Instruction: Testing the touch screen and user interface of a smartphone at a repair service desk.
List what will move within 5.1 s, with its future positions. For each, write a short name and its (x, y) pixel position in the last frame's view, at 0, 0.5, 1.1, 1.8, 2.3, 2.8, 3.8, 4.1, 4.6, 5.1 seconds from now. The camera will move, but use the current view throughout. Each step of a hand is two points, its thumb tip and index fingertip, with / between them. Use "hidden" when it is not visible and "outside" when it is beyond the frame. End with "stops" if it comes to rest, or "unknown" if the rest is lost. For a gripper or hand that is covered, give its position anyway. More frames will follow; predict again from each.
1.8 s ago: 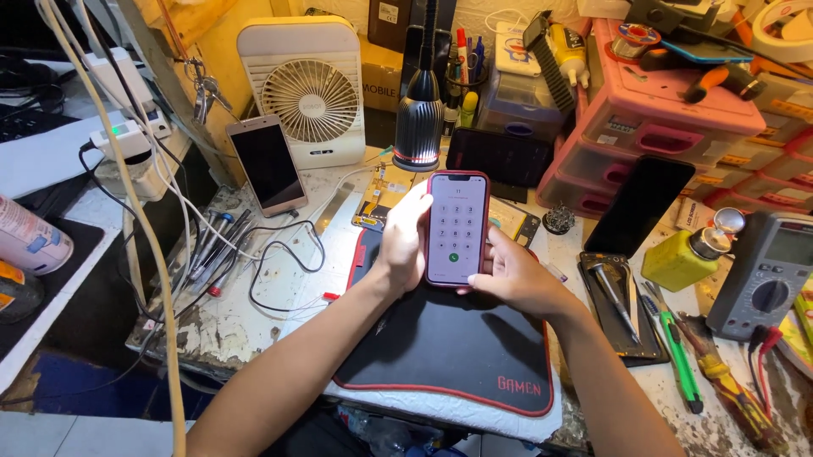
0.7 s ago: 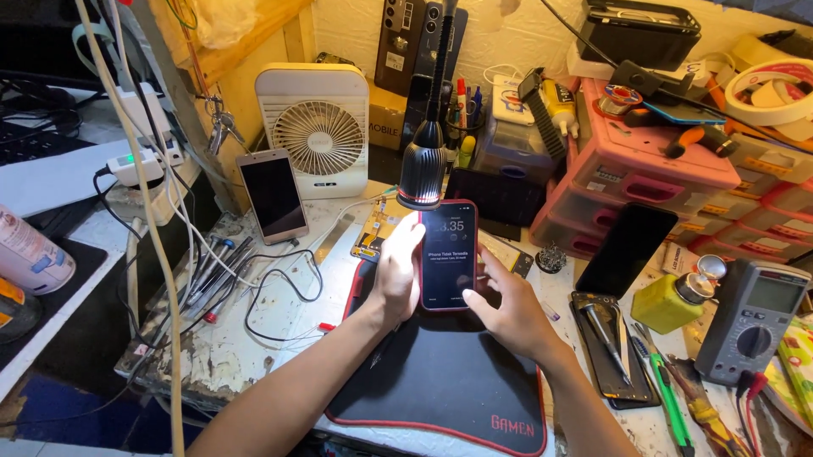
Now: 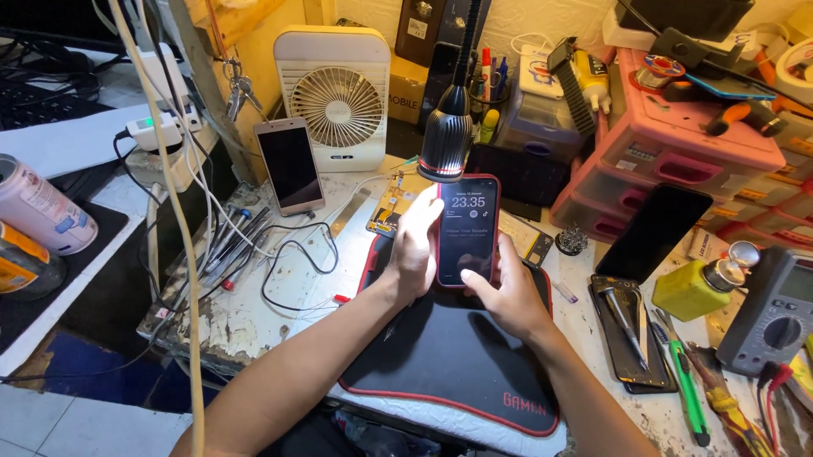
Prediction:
smartphone in red case: (467, 231) (467, 232) (468, 232) (468, 232) (467, 233) (468, 232) (467, 233) (467, 232) (467, 232) (487, 259)
left hand: (438, 195)/(458, 182) (440, 200)/(459, 184) (443, 196)/(461, 184) (440, 198)/(458, 183) (439, 197)/(460, 182) (438, 197)/(458, 183) (439, 196)/(459, 182) (440, 197)/(459, 181) (439, 197)/(459, 181) (467, 215)/(488, 198)
right hand: (464, 272)/(475, 234) (463, 277)/(475, 237) (465, 278)/(475, 241) (464, 279)/(475, 246) (465, 279)/(473, 247) (465, 280)/(474, 249) (463, 280)/(473, 253) (464, 280)/(473, 252) (463, 277)/(473, 253) (534, 231)/(525, 208)

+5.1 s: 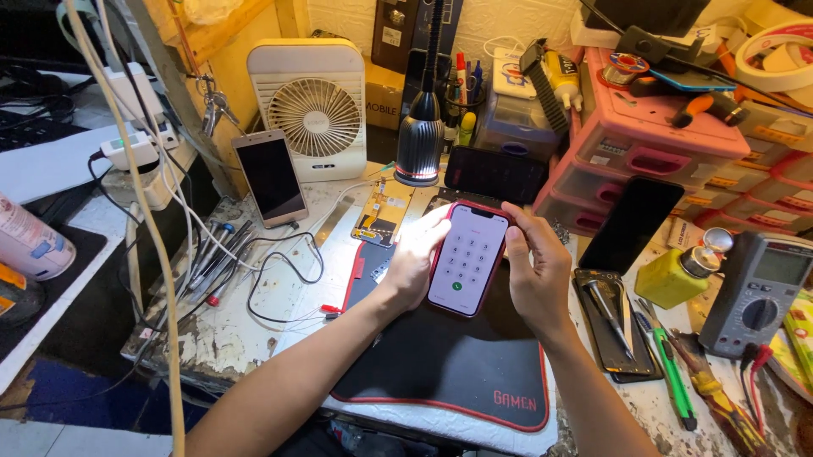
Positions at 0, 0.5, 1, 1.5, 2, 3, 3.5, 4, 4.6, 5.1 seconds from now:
smartphone in red case: (467, 259) (471, 265) (446, 244) (444, 236) (448, 233) (464, 260) (461, 269) (442, 245) (461, 274) (457, 241)
small white wiping cloth: hidden hidden hidden hidden hidden (481, 213) (473, 221) (538, 229) (545, 85) (535, 71)
left hand: (445, 217)/(466, 199) (454, 227)/(471, 208) (419, 206)/(444, 190) (417, 199)/(439, 202) (418, 198)/(439, 201) (447, 214)/(465, 198) (446, 224)/(466, 211) (421, 198)/(443, 188) (450, 228)/(470, 219) (429, 202)/(452, 187)
right hand: (511, 229)/(501, 206) (508, 233)/(505, 219) (532, 138)/(528, 134) (560, 78)/(553, 77) (565, 44)/(564, 52) (478, 211)/(481, 198) (478, 216)/(477, 209) (540, 220)/(533, 212) (546, 74)/(541, 60) (498, 196)/(471, 195)

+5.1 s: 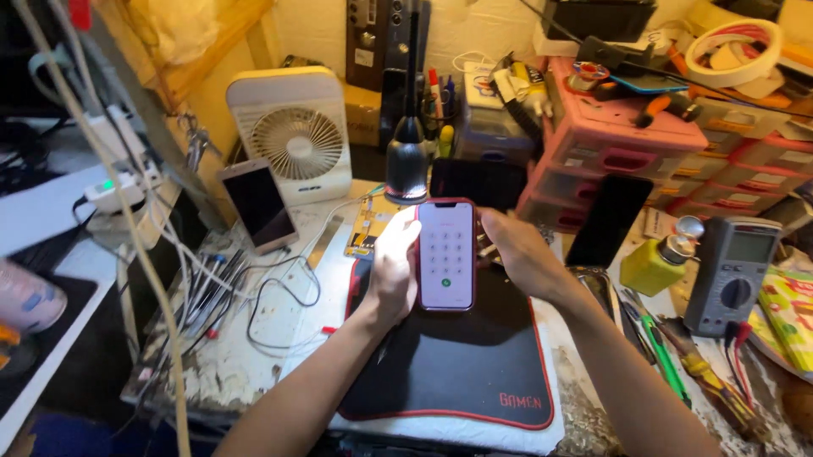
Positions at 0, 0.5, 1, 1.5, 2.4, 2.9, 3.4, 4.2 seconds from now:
smartphone in red case: (447, 255) (436, 249) (451, 252) (454, 256) (460, 274) (460, 272) (440, 256) (437, 251)
left hand: (417, 221)/(437, 204) (400, 217)/(414, 201) (426, 223)/(433, 202) (427, 224)/(432, 202) (438, 240)/(449, 218) (437, 239)/(449, 217) (406, 224)/(418, 205) (403, 221)/(418, 203)
right hand: (482, 210)/(456, 210) (457, 271)/(456, 296) (483, 282)/(472, 276) (487, 276)/(479, 279) (499, 237)/(482, 222) (500, 235)/(485, 219) (469, 271)/(464, 231) (455, 303)/(470, 231)

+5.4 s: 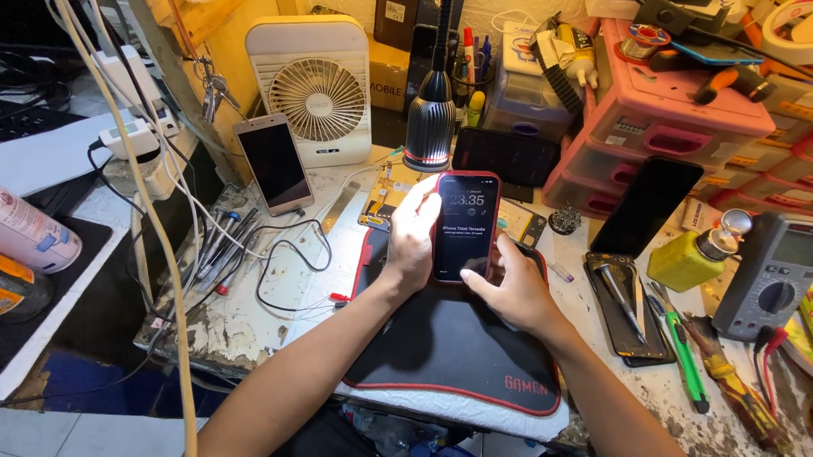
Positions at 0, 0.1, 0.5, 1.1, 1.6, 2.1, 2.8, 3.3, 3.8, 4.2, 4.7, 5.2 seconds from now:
smartphone in red case: (465, 227) (465, 227) (464, 228) (465, 230) (463, 233) (469, 237) (497, 235) (494, 238) (490, 237) (488, 236) (489, 234) (482, 235)
left hand: (434, 187)/(448, 170) (433, 188)/(448, 171) (432, 189)/(447, 171) (432, 187)/(448, 169) (437, 190)/(453, 172) (443, 198)/(460, 181) (480, 233)/(485, 180) (469, 227)/(475, 177) (468, 233)/(479, 189) (465, 230)/(479, 191) (469, 229)/(481, 187) (460, 225)/(469, 184)
right hand: (463, 275)/(474, 237) (464, 273)/(472, 241) (459, 291)/(467, 249) (461, 278)/(471, 255) (470, 258)/(472, 258) (497, 245)/(488, 249) (527, 237)/(518, 236) (525, 234)/(517, 229) (522, 237)/(515, 232) (519, 239)/(514, 236) (518, 239)/(511, 236) (509, 247)/(504, 232)

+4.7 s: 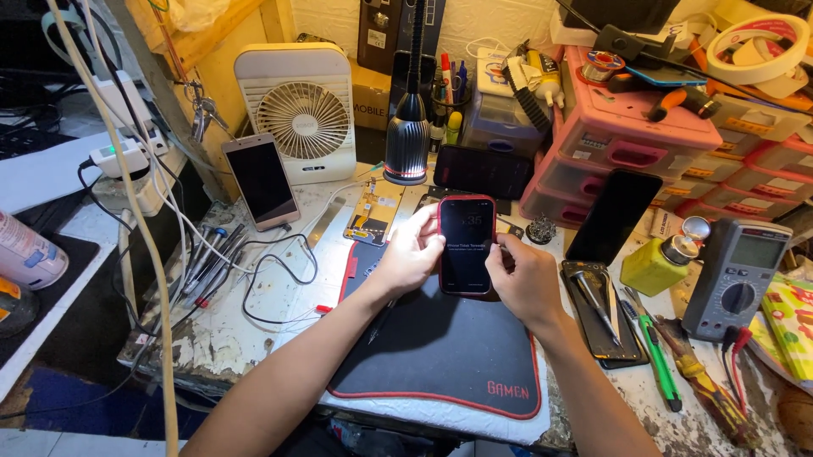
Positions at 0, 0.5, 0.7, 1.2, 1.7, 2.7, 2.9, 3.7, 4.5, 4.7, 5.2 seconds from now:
smartphone in red case: (467, 245) (461, 246) (462, 244) (461, 248) (447, 228) (459, 237) stops
left hand: (449, 240)/(459, 201) (440, 237)/(447, 198) (442, 238)/(449, 198) (436, 241)/(450, 195) (428, 218)/(425, 184) (439, 227)/(437, 191) (429, 238)/(432, 203) (431, 236)/(440, 202) (439, 238)/(447, 200) stops
right hand: (495, 249)/(489, 246) (487, 257)/(482, 242) (478, 262)/(480, 240) (484, 254)/(482, 246) (481, 259)/(473, 240) (485, 264)/(481, 265) (486, 267)/(484, 252) (485, 267)/(489, 263) (482, 264)/(484, 267) stops

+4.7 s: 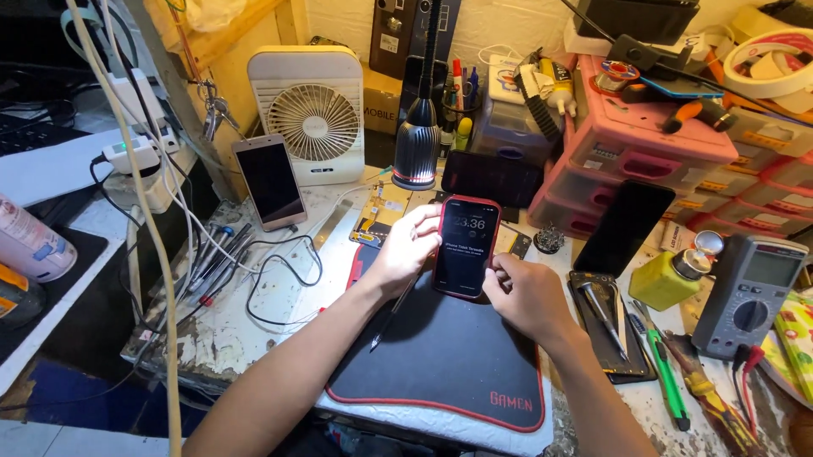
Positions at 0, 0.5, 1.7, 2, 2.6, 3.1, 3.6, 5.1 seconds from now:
smartphone in red case: (466, 248) (467, 248) (470, 252) (469, 255) (481, 259) (486, 268) (483, 274) (477, 246)
left hand: (443, 242)/(454, 206) (442, 242)/(453, 205) (446, 247)/(457, 210) (445, 248)/(456, 209) (458, 257)/(468, 211) (467, 269)/(481, 211) (463, 271)/(478, 214) (471, 254)/(462, 197)
right hand: (488, 274)/(490, 277) (487, 273)/(490, 278) (495, 270)/(499, 281) (498, 263)/(499, 270) (514, 254)/(516, 244) (529, 246)/(524, 224) (532, 239)/(522, 231) (508, 255)/(506, 236)

